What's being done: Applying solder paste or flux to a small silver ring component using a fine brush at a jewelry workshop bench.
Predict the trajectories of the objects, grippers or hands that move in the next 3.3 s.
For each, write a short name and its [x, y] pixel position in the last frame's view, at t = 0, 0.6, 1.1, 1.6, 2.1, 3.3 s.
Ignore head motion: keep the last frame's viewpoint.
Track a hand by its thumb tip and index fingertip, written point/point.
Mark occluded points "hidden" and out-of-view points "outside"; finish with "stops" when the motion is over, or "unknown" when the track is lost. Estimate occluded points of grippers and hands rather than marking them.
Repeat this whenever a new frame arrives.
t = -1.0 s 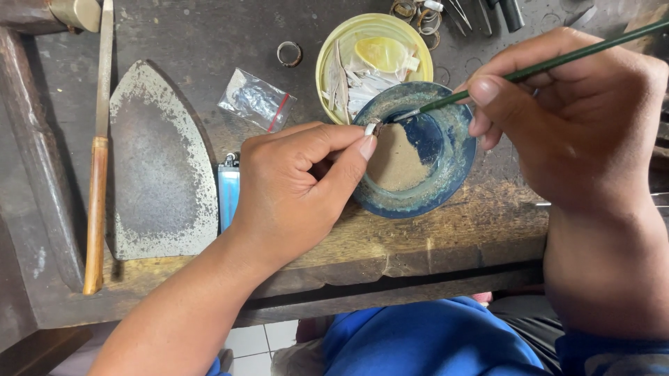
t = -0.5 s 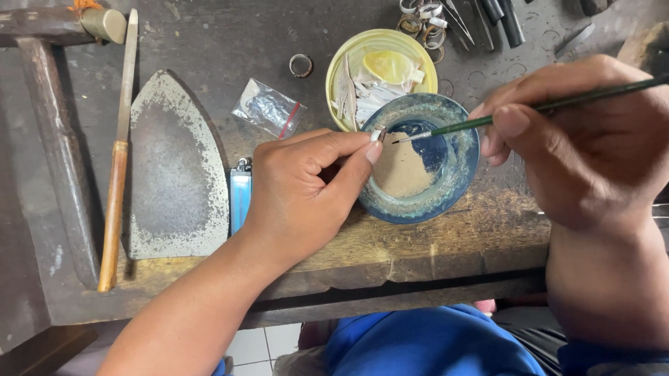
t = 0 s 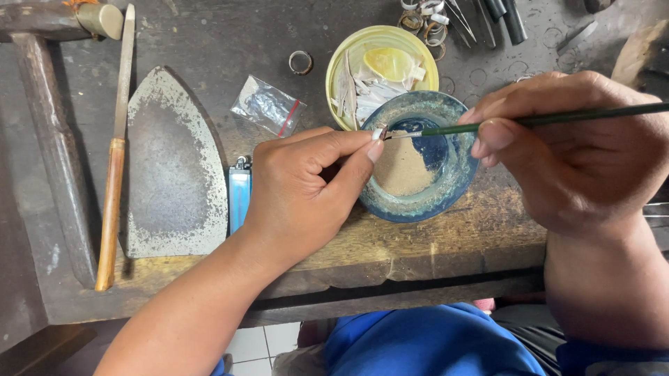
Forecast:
green-handled fine brush: [533, 120] [530, 130] [540, 113] [532, 100] outside [470, 215]
small silver ring: [380, 133] [380, 133] [379, 134] [372, 150] [369, 162] [409, 196]
left hand: [374, 146]/[382, 146] [374, 147]/[382, 147] [367, 144]/[378, 149] [356, 149]/[368, 171] [361, 159]/[369, 179] [394, 192]/[405, 196]
right hand: [485, 131]/[491, 114] [481, 135]/[490, 122] [527, 119]/[530, 100] [487, 101]/[497, 120] outside [419, 217]/[431, 199]

